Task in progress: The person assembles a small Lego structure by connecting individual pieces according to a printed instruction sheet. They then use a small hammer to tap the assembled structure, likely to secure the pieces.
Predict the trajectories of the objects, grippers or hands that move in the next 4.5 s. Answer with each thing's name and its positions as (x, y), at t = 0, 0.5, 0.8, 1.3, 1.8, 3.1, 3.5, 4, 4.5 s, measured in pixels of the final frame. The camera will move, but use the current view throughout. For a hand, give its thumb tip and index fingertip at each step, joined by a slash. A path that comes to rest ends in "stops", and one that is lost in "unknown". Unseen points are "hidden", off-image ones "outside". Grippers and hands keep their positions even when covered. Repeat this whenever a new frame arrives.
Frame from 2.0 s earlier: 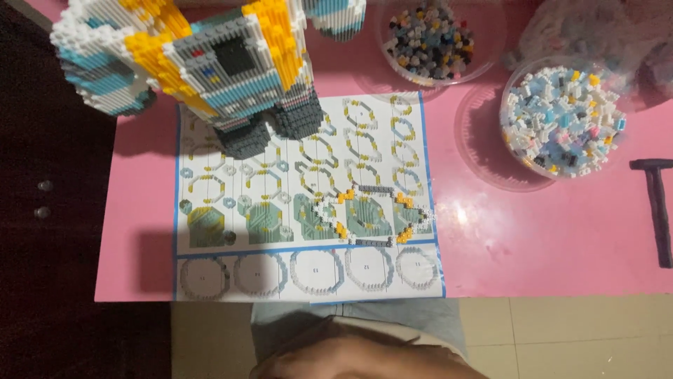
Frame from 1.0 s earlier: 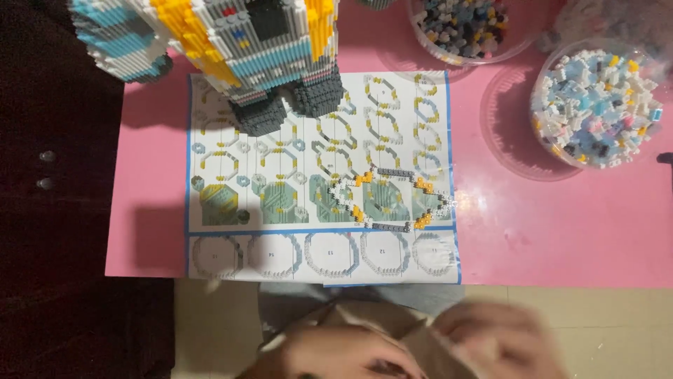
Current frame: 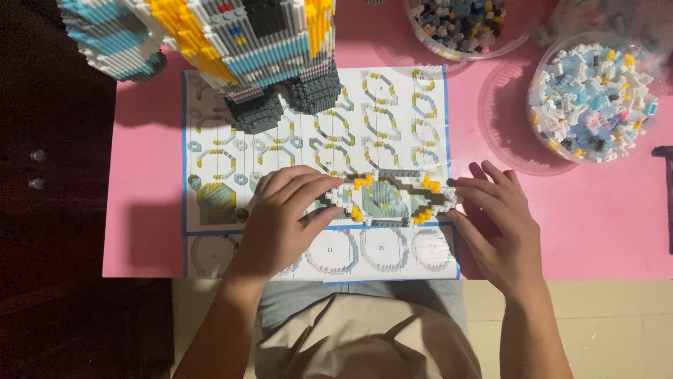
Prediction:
left hand: (341, 211)/(341, 181) (336, 210)/(337, 180) (338, 209)/(336, 177) (334, 207)/(336, 176) (335, 219)/(335, 191) (382, 218)/(359, 161) (384, 218)/(358, 159) (384, 221)/(357, 161) (374, 244)/(366, 189)
right hand: (450, 215)/(456, 195) (452, 220)/(459, 194) (452, 222)/(458, 196) (444, 223)/(456, 189) (440, 224)/(449, 196) (414, 224)/(430, 170) (406, 225)/(426, 167) (406, 231)/(428, 168) (415, 240)/(411, 187)

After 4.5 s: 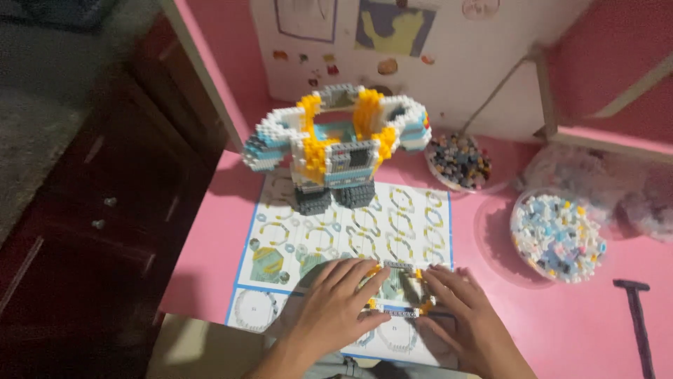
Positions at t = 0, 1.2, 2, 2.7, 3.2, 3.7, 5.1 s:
oval ring of white, yellow and grey bricks: (400, 290) (346, 112) stops
left hand: (388, 316)/(388, 269) (333, 148)/(323, 91) (319, 142)/(322, 99) (315, 142)/(318, 120) (313, 143)/(317, 127) (316, 144)/(319, 109) (309, 142)/(306, 90)
right hand: (420, 319)/(421, 273) (404, 109)/(394, 91) (403, 109)/(394, 95) (403, 110)/(394, 94) (401, 115)/(394, 95) (416, 95)/(394, 97) (409, 95)/(411, 98)

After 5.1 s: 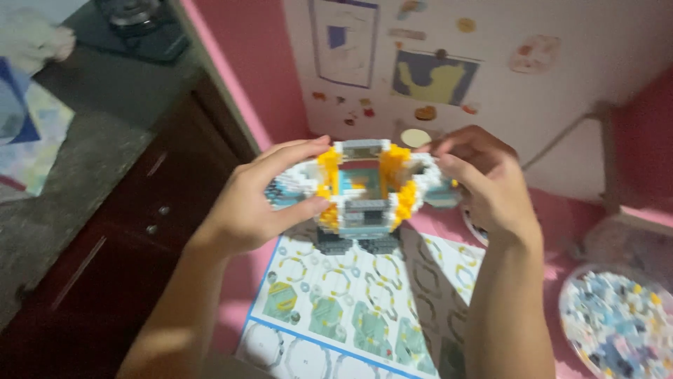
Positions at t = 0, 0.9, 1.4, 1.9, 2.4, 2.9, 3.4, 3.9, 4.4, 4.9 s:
left hand: (323, 201)/(325, 149) (281, 164)/(295, 153) (289, 166)/(302, 153) (293, 167)/(309, 151) (302, 162)/(311, 150) (304, 167)/(318, 150) (323, 162)/(344, 134) (323, 161)/(345, 134) (341, 143)/(353, 138) (344, 147)/(353, 139)
right hand: (438, 157)/(440, 159) (457, 157)/(453, 156) (443, 161)/(439, 157) (442, 155)/(433, 153) (421, 157)/(420, 149) (423, 153)/(406, 153) (395, 161)/(371, 140) (397, 157)/(371, 141) (430, 151)/(396, 148) (412, 166)/(396, 154)

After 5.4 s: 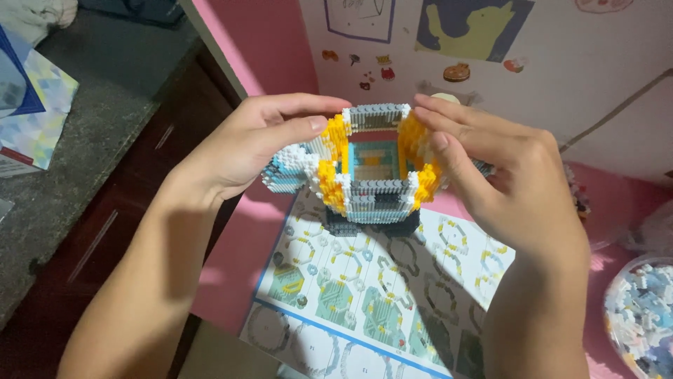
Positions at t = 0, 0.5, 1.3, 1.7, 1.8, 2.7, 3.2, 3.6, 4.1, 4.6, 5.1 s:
oval ring of white, yellow and grey bricks: (376, 146) (374, 145) (372, 144) (371, 146) (370, 145) (375, 150) (379, 149) (377, 142) (383, 140) (391, 141) (397, 138)
left hand: (325, 125)/(348, 107) (302, 129)/(335, 110) (298, 151)/(323, 93) (321, 157)/(332, 98) (320, 157)/(334, 100) (361, 188)/(348, 98) (381, 185)/(379, 97) (416, 200)/(416, 161) (421, 202)/(420, 160) (427, 197)/(445, 159) (457, 183)/(452, 151)
right hand: (435, 137)/(414, 138) (435, 134)/(415, 132) (420, 157)/(414, 111) (412, 166)/(400, 113) (412, 161)/(399, 112) (419, 160)/(413, 107) (452, 139)/(431, 103) (449, 188)/(441, 112) (451, 177)/(448, 109) (477, 133)/(435, 126) (473, 134)/(446, 130)

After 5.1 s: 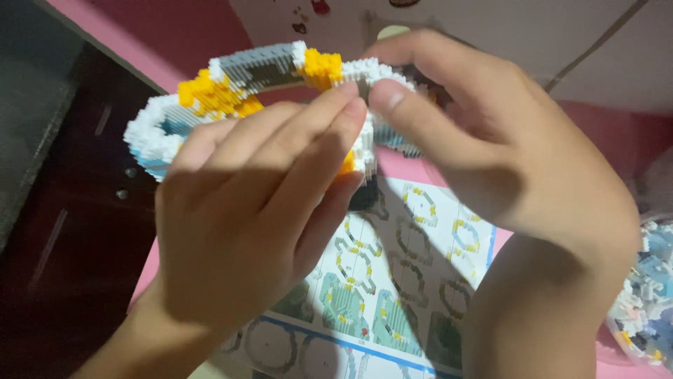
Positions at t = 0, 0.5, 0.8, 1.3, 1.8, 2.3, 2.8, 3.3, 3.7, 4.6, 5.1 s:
oval ring of white, yellow and grey bricks: (271, 101) (269, 118) (268, 120) (254, 120) (303, 103) (302, 114) (270, 170) (351, 145) (353, 144) stops
large white, yellow and blue brick figure: (294, 132) (294, 132) (294, 132) (293, 158) (315, 141) (316, 154) (298, 197) (365, 176) (363, 174) (365, 174) (371, 172)
small black hammer: hidden hidden hidden hidden outside outside outside (658, 117) (489, 166) (479, 108) (432, 91)
left hand: (360, 163)/(358, 112) (196, 101)/(185, 38) (124, 106)/(156, 70) (144, 169)/(143, 101) (206, 164)/(184, 127) (212, 176)/(185, 140) (156, 231)/(161, 160) (297, 246)/(300, 209) (290, 230)/(288, 219) (285, 232)/(282, 196) (291, 231)/(284, 225)
right hand: (388, 81)/(363, 78) (379, 75)/(357, 95) (393, 72)/(365, 87) (363, 72)/(343, 62) outside outside outside outside/(647, 216) (574, 254)/(566, 207) (545, 246)/(540, 200) (493, 221)/(464, 226)

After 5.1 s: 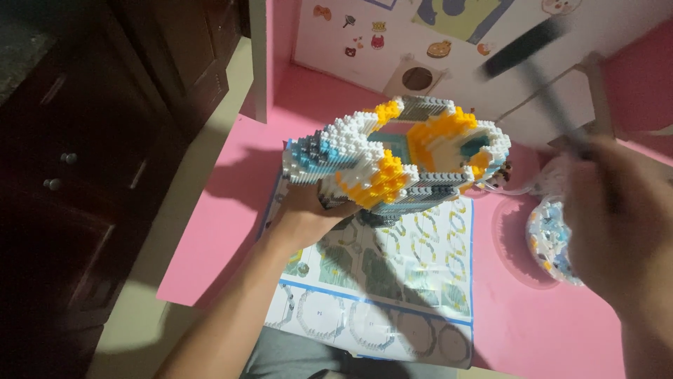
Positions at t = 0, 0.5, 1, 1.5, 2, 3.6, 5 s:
oval ring of white, yellow and grey bricks: (428, 140) (428, 140) (428, 140) (429, 141) (426, 140) (435, 140) (464, 147)
large white, yellow and blue brick figure: (403, 171) (403, 172) (402, 172) (403, 171) (401, 171) (407, 170) (457, 185)
small black hammer: (552, 105) (558, 91) (513, 87) (503, 86) (497, 96) hidden (598, 163)
left hand: (361, 206)/(342, 205) (362, 205)/(349, 197) (360, 207)/(342, 205) (363, 207)/(346, 185) (364, 206)/(347, 192) (367, 207)/(350, 185) (448, 199)/(448, 169)
right hand: (572, 169)/(549, 176) (573, 159)/(552, 143) (549, 156)/(540, 136) (539, 161)/(532, 141) (531, 165)/(524, 147) unknown

